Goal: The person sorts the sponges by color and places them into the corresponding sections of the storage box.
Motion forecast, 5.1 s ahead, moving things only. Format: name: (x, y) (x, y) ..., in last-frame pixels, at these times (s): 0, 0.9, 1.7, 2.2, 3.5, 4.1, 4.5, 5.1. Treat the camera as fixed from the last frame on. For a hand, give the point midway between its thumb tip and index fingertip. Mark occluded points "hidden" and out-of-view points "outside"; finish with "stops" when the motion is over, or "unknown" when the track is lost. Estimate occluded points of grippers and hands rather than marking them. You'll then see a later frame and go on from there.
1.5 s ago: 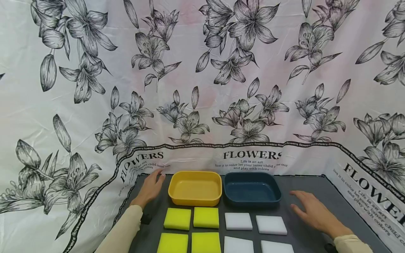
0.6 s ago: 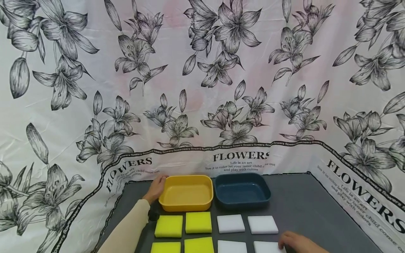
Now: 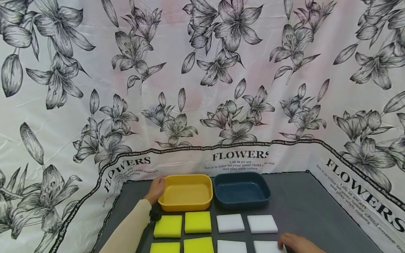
white sponge: (269, 247) (213, 180) (184, 190) (174, 195) stops
right hand: (282, 251) (225, 184) (194, 191) (185, 195) (210, 183) (244, 193) (264, 205) (277, 220)

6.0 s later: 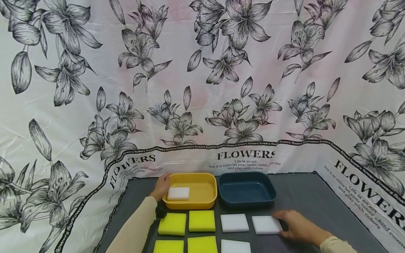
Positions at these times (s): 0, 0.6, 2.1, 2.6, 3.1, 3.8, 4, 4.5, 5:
white sponge: (267, 225) (265, 209) (200, 180) (189, 182) (180, 188) (179, 191) stops
right hand: (277, 224) (274, 207) (210, 180) (198, 183) (191, 188) (189, 190) (194, 186) (212, 184) (229, 191)

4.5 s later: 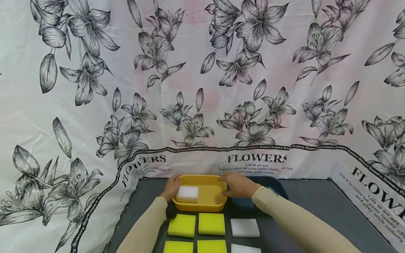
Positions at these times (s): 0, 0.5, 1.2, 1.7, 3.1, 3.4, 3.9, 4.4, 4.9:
white sponge: (245, 228) (245, 228) (245, 228) (245, 228) (244, 221) (242, 210) (229, 187) (217, 186) (212, 191)
right hand: (222, 186) (239, 194) (258, 210) (257, 218) (255, 219) (252, 207) (240, 187) (226, 186) (221, 192)

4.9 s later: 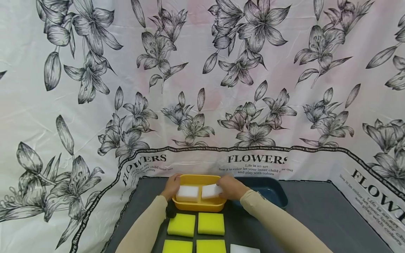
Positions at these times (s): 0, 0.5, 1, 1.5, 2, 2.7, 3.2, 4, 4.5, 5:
white sponge: (245, 249) (245, 249) (245, 249) (245, 249) (245, 249) (245, 249) (245, 252) (248, 235) (240, 204) (225, 190)
right hand: (221, 192) (219, 195) (217, 194) (228, 193) (243, 207) (252, 242) outside (255, 236) (249, 203) (233, 190)

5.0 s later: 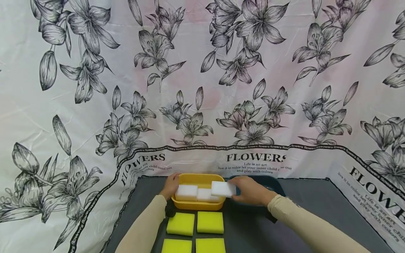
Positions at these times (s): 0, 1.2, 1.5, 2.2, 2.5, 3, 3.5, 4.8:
white sponge: (223, 189) (207, 192) stops
left hand: (183, 174) (184, 174) (184, 174) (180, 167) (186, 165) (203, 178) (210, 209) (206, 220)
right hand: (232, 189) (217, 193) (216, 192) (252, 172) (267, 170) (276, 170) (278, 176) (280, 179)

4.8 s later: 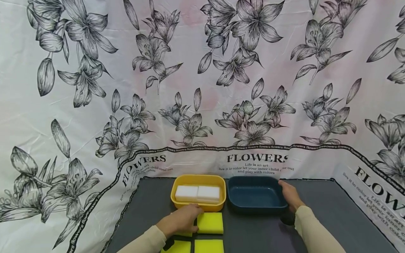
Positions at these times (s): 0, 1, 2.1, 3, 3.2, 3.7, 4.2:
yellow sponge: (210, 223) (219, 220) (259, 196) (268, 197) stops
left hand: (205, 221) (215, 219) (251, 196) (262, 197) (264, 198) (265, 198) (262, 194)

